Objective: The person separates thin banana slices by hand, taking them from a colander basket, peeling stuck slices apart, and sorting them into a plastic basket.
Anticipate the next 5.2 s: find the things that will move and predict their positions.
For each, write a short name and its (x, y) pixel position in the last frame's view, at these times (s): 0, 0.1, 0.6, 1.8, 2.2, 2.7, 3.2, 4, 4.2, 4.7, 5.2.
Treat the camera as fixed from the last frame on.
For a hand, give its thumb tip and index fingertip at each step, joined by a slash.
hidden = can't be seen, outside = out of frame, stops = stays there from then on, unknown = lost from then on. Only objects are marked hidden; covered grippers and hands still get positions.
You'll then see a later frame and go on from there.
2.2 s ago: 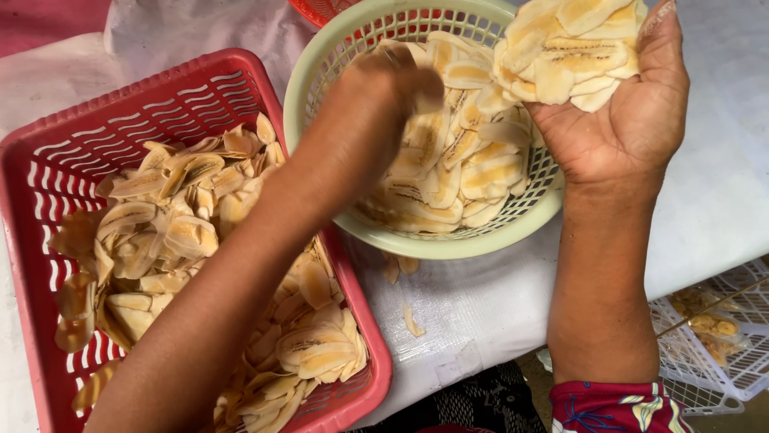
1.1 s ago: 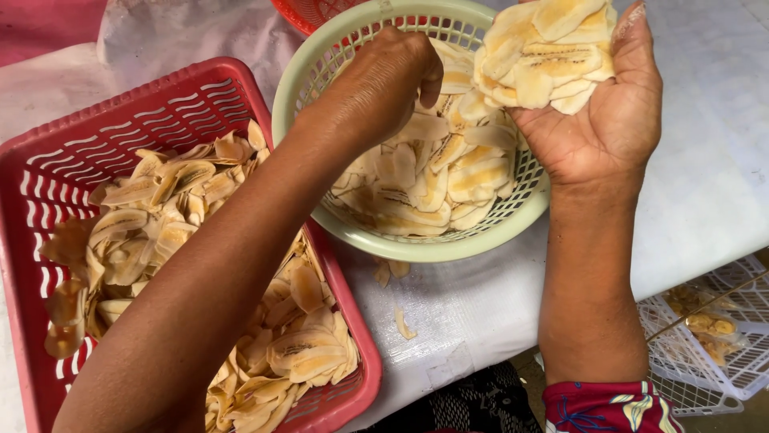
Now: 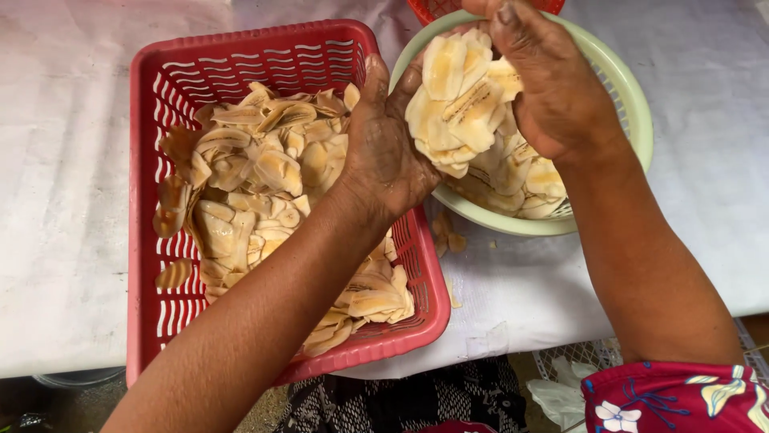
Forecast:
stack of banana slices: (459, 100) (454, 106) (305, 106) (397, 64) (395, 103) (413, 168) (394, 144) (371, 123) (405, 132) (433, 179) (439, 170)
red rectangular plastic basket: (282, 207) (282, 207) (282, 207) (184, 208) (204, 259) (194, 301) stops
pale green round colander: (519, 120) (519, 120) (519, 120) (519, 120) (519, 120) (519, 120) (519, 120) (464, 214) (454, 287) stops
thin banana slice: hidden hidden hidden hidden hidden (412, 134) (482, 130) hidden hidden hidden hidden
left hand: (365, 60)/(446, 51) (356, 61)/(441, 50) (128, 66)/(279, 54) outside (270, 64)/(387, 33) (323, 110)/(426, 99) (284, 104)/(390, 84) (255, 99)/(358, 54) (294, 108)/(397, 78) (350, 114)/(453, 127) (401, 130)/(436, 118)
right hand: (519, 8)/(470, 9) (536, 7)/(495, 7) (475, 186)/(459, 156) (354, 305)/(347, 293) (357, 376)/(347, 344) (422, 163)/(413, 109) (495, 129)/(500, 119) (469, 315)/(454, 283) (488, 287)/(481, 253) (447, 159)/(447, 128) (454, 144)/(460, 139)

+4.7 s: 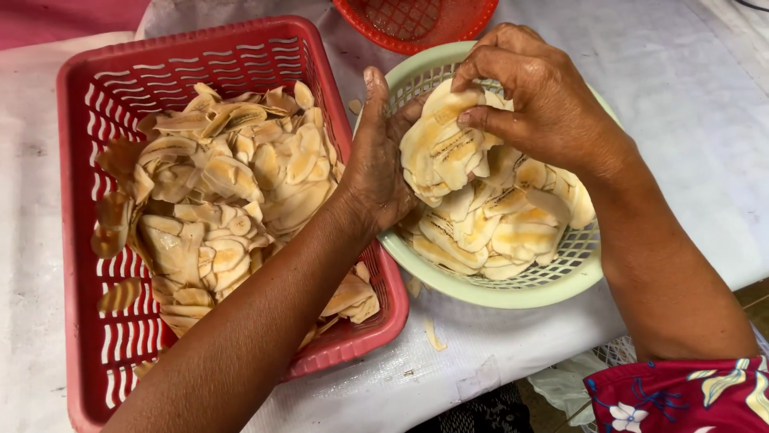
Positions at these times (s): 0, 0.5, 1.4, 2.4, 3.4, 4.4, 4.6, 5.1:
stack of banana slices: (445, 142) (449, 137) (412, 98) (434, 129) (382, 78) (427, 104) (422, 106) (406, 97)
thin banana slice: hidden hidden hidden hidden hidden (437, 120) (434, 122) (466, 88)
left hand: (370, 74)/(460, 98) (412, 100)/(442, 96) (330, 65)/(403, 47) (382, 60)/(440, 66) (335, 61)/(364, 40) (403, 77)/(409, 42) (395, 78)/(400, 47) (374, 76)/(378, 47)
right hand: (458, 121)/(457, 89) (465, 104)/(470, 98) (445, 104)/(445, 72) (441, 91)/(447, 84) (479, 77)/(475, 73) (443, 128)/(449, 87) (445, 113)/(458, 101) (504, 64)/(508, 53)

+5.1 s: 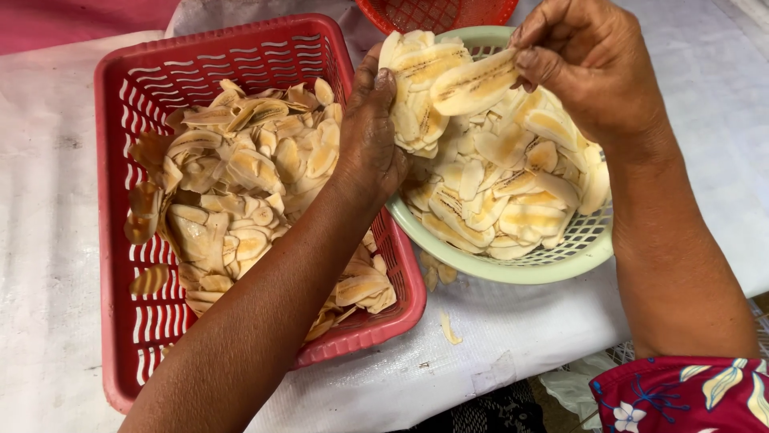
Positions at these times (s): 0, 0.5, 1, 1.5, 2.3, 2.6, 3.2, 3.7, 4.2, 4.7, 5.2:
stack of banana slices: (416, 94) (431, 87) (440, 94) (436, 97) (411, 81) (408, 82) (411, 84) (418, 91) (429, 95) (422, 90) (419, 87)
thin banana slice: (476, 83) (496, 98) hidden hidden hidden hidden hidden hidden hidden hidden hidden
thin banana slice: hidden (438, 71) (448, 82) (448, 85) (493, 137) (475, 162) hidden hidden hidden hidden hidden
thin banana slice: hidden hidden hidden hidden hidden hidden hidden hidden (443, 100) (524, 67) (477, 196)
left hand: (384, 73)/(389, 45) (386, 62)/(414, 47) (433, 102)/(427, 46) (433, 116)/(415, 41) (361, 61)/(388, 33) (352, 57)/(387, 34) (347, 58)/(390, 37) (355, 55)/(403, 38) (423, 99)/(412, 45) (409, 107)/(405, 42) (397, 91)/(400, 43)
right hand: (514, 59)/(518, 47) (520, 43)/(515, 27) (473, 98)/(485, 55) (476, 90)/(493, 83) (504, 112)/(490, 105) (496, 133)/(479, 131) (455, 150)/(453, 109) (438, 138)/(441, 111) (465, 79)/(468, 83) (554, 55)/(546, 51) (474, 162)/(470, 128)

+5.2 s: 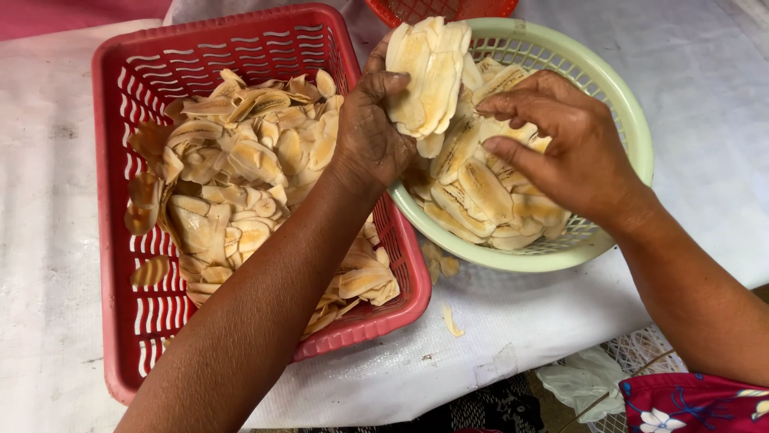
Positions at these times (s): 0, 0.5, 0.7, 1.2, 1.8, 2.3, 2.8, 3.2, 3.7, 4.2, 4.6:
stack of banana slices: (427, 79) (431, 91) (427, 93) (437, 94) (442, 96) (438, 84) (433, 82) (434, 82) (426, 80) (427, 78) (432, 79)
thin banana slice: hidden hidden hidden hidden (456, 81) (462, 109) (456, 113) (458, 115) (477, 122) (456, 108) (460, 109)
left hand: (405, 83)/(408, 34) (382, 54)/(424, 38) (368, 49)/(428, 41) (377, 48)/(438, 45) (434, 75)/(440, 50) (445, 94)/(430, 44) (443, 97)/(420, 36) (441, 95)/(417, 31) stops
right hand: (482, 156)/(480, 121) (450, 130)/(446, 111) (440, 144)/(432, 103) (439, 110)/(438, 98) (501, 93)/(488, 88) (511, 125)/(496, 123) (518, 146)/(514, 134) (487, 150)/(476, 138) (514, 151)/(510, 147) (550, 121)/(538, 112) (537, 126)/(525, 103)

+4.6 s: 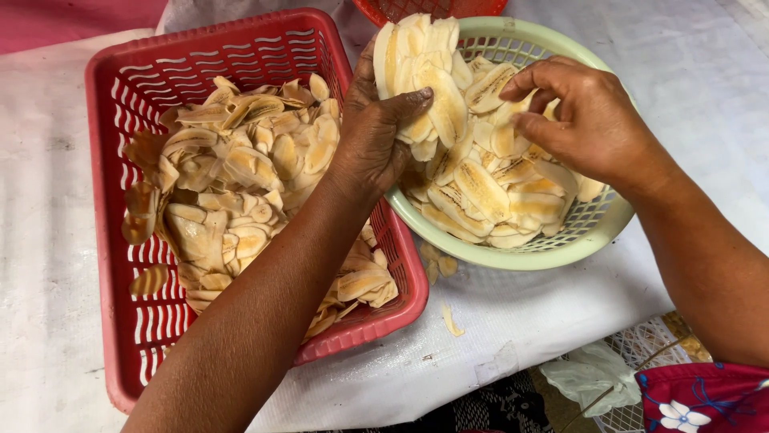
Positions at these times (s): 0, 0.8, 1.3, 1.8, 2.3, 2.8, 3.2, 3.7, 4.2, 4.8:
stack of banana slices: (418, 79) (419, 81) (421, 78) (418, 77) (418, 81) (422, 82) (423, 81) (429, 82) (431, 84) (438, 87)
thin banana slice: (447, 108) (449, 109) (449, 109) (472, 100) (484, 148) hidden hidden hidden hidden hidden
thin banana slice: hidden hidden hidden hidden hidden hidden hidden hidden (439, 114) (529, 31)
left hand: (427, 94)/(398, 32) (427, 93)/(397, 31) (427, 91)/(395, 29) (409, 70)/(399, 35) (357, 51)/(407, 30) (360, 49)/(411, 32) (376, 56)/(409, 34) (415, 123)/(421, 34) stops
right hand: (522, 124)/(510, 101) (526, 138)/(517, 126) (504, 120)/(496, 96) (505, 123)/(500, 109) (498, 150)/(507, 130) (432, 148)/(437, 122) (435, 130)/(436, 114) (449, 117)/(443, 105) (456, 113)/(447, 104) (576, 18)/(567, 10)

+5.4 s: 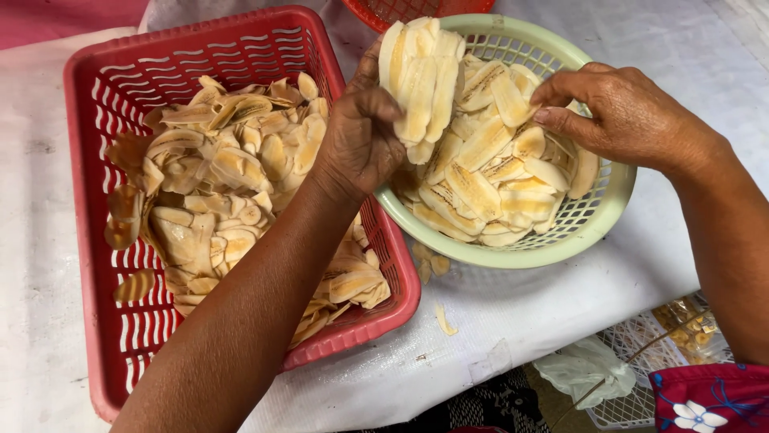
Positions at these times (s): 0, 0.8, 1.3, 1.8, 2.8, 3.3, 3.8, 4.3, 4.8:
stack of banana slices: (421, 84) (416, 89) (416, 84) (401, 73) (399, 73) (403, 82) (405, 78) (402, 73) (360, 46)
thin banana slice: hidden (430, 114) (495, 1) hidden hidden hidden hidden hidden hidden
thin banana slice: hidden hidden hidden hidden hidden (436, 71) (443, 64) (457, 40) (457, 59)
left hand: (393, 107)/(403, 34) (368, 54)/(415, 38) (367, 54)/(400, 31) (340, 48)/(375, 22) (337, 47)/(380, 28) (395, 68)/(389, 35) (428, 100)/(388, 29) (420, 98)/(379, 29) (376, 75)/(334, 9)
right hand: (536, 123)/(540, 106) (437, 77)/(435, 74) outside (477, 96)/(478, 94) (425, 137)/(430, 109) (457, 56)/(453, 55) (457, 58)/(456, 59) (485, 24)/(482, 18) (484, 39)/(483, 35)

